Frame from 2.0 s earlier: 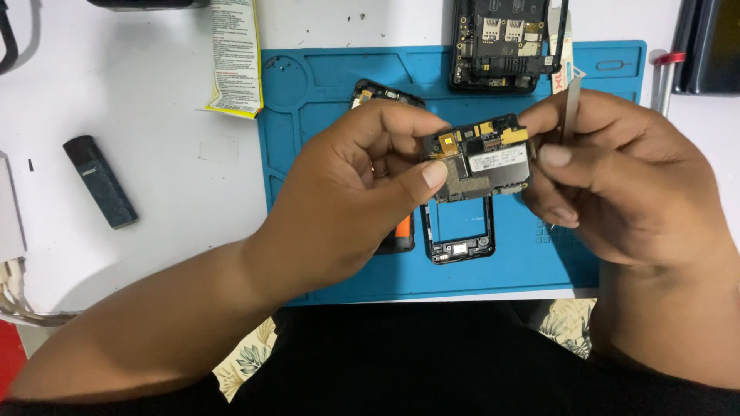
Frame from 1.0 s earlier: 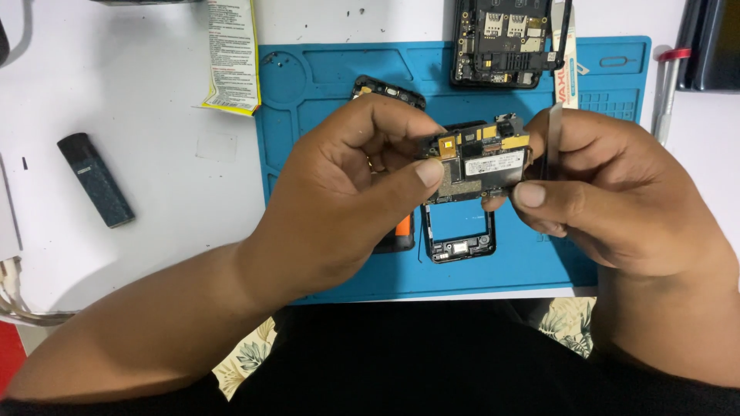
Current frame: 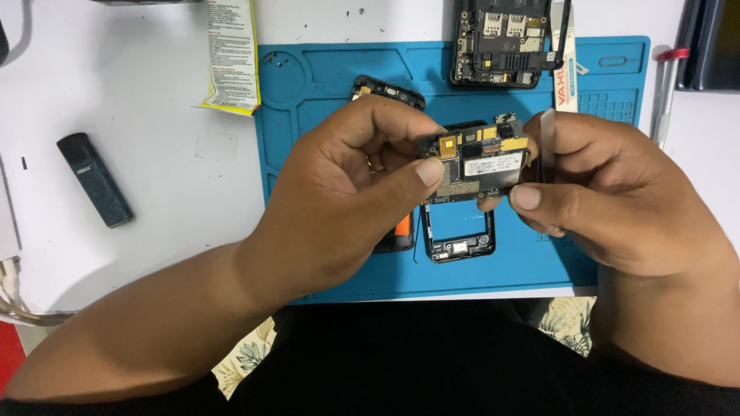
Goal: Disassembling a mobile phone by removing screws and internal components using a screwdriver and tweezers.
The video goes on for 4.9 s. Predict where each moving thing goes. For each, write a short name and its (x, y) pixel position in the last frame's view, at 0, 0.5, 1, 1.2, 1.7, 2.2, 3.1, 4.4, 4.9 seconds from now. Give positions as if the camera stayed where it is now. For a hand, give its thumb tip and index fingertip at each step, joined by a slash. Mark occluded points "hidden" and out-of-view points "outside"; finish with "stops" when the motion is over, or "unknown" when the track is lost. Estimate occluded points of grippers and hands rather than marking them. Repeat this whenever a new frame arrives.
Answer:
phone motherboard: (478, 162) (491, 216) (500, 180) (472, 170) (460, 166) (457, 146) stops
curved metal tweezers: (547, 148) (533, 142) (521, 137) (516, 136) (508, 131) (552, 146) (587, 135) (624, 172) (637, 156)
phone display assembly with white label: (386, 95) (386, 95) (386, 95) (379, 152) (378, 148) (401, 145) (485, 231) (436, 204) (429, 219)
left hand: (435, 171)/(438, 141) (450, 195)/(464, 171) (400, 140)/(374, 80) (411, 173)/(362, 69) (399, 180)/(360, 49) (424, 145)/(418, 97) (472, 256)/(497, 247) (456, 208)/(475, 176) (450, 197)/(490, 167)
right hand: (516, 198)/(512, 190) (534, 200)/(519, 169) (521, 170)/(513, 129) (476, 160)/(464, 136) (467, 142)/(465, 119) (497, 165)/(493, 124) (499, 182)/(513, 134) (691, 175)/(604, 152) (642, 170)/(642, 125)

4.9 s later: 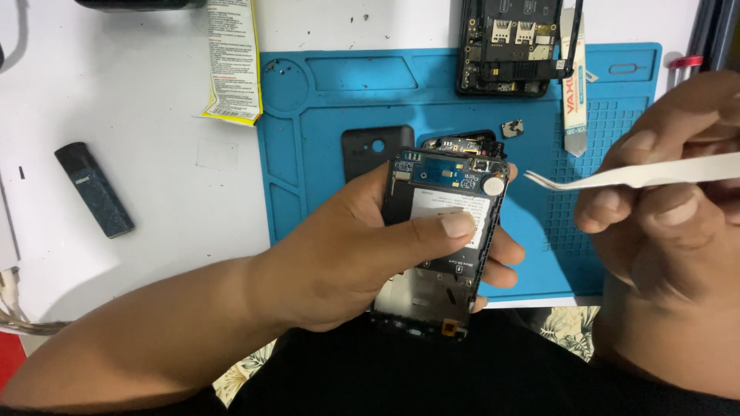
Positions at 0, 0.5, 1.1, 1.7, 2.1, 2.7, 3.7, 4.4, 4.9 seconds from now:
curved metal tweezers: (653, 174) (656, 178) (672, 242) (663, 215) (652, 214) (650, 207) (646, 196) (638, 205) (630, 238)
phone display assembly with white label: (442, 243) (452, 233) (471, 269) (459, 262) (453, 263) (448, 264) (443, 250) (425, 247) (431, 250)
left hand: (464, 222)/(502, 186) (473, 242)/(518, 186) (489, 280)/(537, 231) (481, 272)/(538, 211) (475, 265)/(531, 204) (472, 263)/(518, 199) (464, 241)/(505, 168) (444, 240)/(488, 148) (451, 242)/(495, 156)
right hand: (659, 189)/(659, 142) (711, 180)/(688, 139) (722, 232)/(639, 226) (727, 211)/(679, 178) (712, 198)/(615, 189) (723, 222)/(694, 182) (673, 219)/(614, 165) (605, 212)/(624, 178) (578, 232)/(618, 211)

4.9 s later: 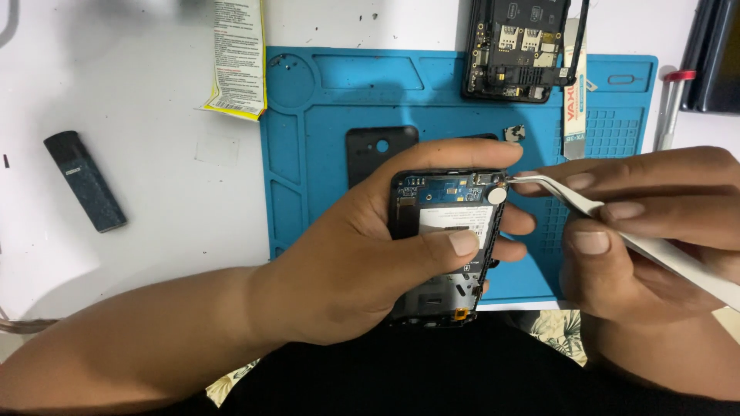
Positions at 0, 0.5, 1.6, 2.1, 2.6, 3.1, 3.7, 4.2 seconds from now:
curved metal tweezers: (636, 239) (633, 242) (616, 243) (599, 289) (614, 283) (614, 281) (613, 275) (613, 267)
phone display assembly with white label: (444, 247) (445, 247) (438, 256) (429, 255) stops
left hand: (469, 238)/(508, 156) (475, 237)/(510, 156) (472, 242)/(511, 175) (466, 243)/(503, 171) (467, 241)/(504, 173) (465, 248)/(507, 176) stops
right hand: (585, 233)/(623, 213) (581, 230)/(611, 216) (588, 256)/(569, 203) (553, 243)/(515, 199) (533, 248)/(569, 233) (568, 237)/(542, 206) (562, 248)/(581, 221) (551, 252)/(560, 223)

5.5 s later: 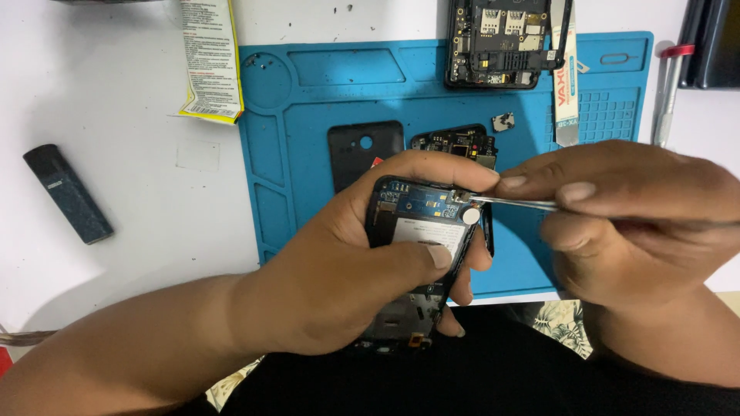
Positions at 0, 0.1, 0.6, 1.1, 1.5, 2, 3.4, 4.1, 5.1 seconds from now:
curved metal tweezers: (595, 213) (601, 205) (634, 161) (613, 172) (603, 193) (593, 239) (586, 288) (582, 295) (579, 293)
phone display assembly with white label: (416, 265) (418, 263) (412, 264) (406, 262) (405, 253) (400, 252) (399, 258) stops
left hand: (451, 250)/(488, 178) (450, 249)/(488, 178) (449, 246)/(472, 181) (436, 236)/(468, 163) (433, 235)/(459, 150) (427, 230)/(451, 150) (424, 241)/(460, 161) (422, 244)/(462, 161) (421, 243)/(467, 164)
right hand: (550, 233)/(567, 195) (552, 219)/(567, 183) (608, 171)/(618, 134) (585, 195)/(592, 146) (574, 211)/(582, 172) (542, 243)/(554, 222) (560, 307)/(522, 243) (520, 318)/(524, 295) (530, 328)/(525, 301)

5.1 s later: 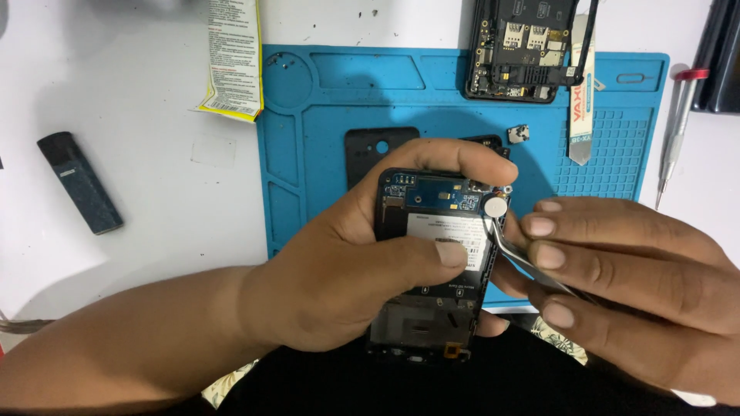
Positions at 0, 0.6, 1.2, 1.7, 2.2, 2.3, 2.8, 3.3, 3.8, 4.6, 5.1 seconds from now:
curved metal tweezers: (601, 307) (608, 293) (599, 298) (599, 298) (599, 302) (600, 304) (581, 334) (591, 343) (594, 342) (609, 315) (608, 314)
phone display assembly with white label: (434, 266) (429, 264) (429, 270) (430, 270) (431, 272) (432, 272) (449, 284) (457, 284) (454, 286) (436, 287) (429, 287)
left hand: (462, 251)/(504, 174) (459, 241)/(497, 164) (459, 241)/(504, 163) (458, 241)/(505, 159) (458, 243)/(509, 164) (458, 246)/(510, 164) (475, 260)/(525, 192) (482, 264)/(529, 201) (480, 264)/(531, 197) (466, 260)/(531, 188) (463, 258)/(528, 192)
right hand: (548, 339)/(548, 312) (572, 307)/(543, 250) (545, 321)/(544, 301) (549, 326)/(542, 301) (545, 325)/(540, 302) (546, 329)/(540, 304) (539, 357)/(555, 348) (532, 356)/(550, 354) (538, 355)/(558, 357) (572, 347)/(568, 321) (566, 347)/(564, 330)

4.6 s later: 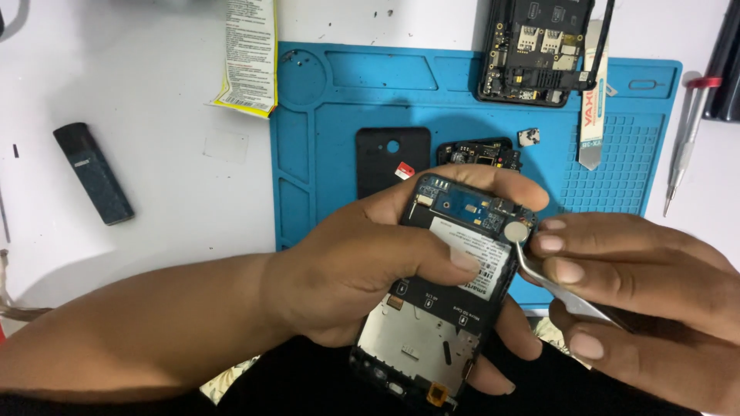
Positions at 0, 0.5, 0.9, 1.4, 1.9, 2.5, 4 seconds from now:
curved metal tweezers: (613, 324) (612, 323) (611, 323) (608, 293) (603, 308) (597, 315) (530, 264)
phone display assembly with white label: (442, 291) (435, 291) (435, 290) (433, 296) (431, 298) (433, 296) (462, 271)
left hand: (474, 266)/(538, 196) (471, 264)/(535, 200) (470, 264)/(532, 198) (469, 270)/(536, 206) (469, 274)/(536, 216) (466, 270)/(526, 213) (462, 305)/(511, 217)
right hand: (574, 354)/(572, 328) (568, 354)/(568, 337) (560, 352)/(567, 337) (584, 351)/(590, 326) (557, 358)/(573, 335) (543, 335)/(553, 338) (468, 268)/(483, 259)

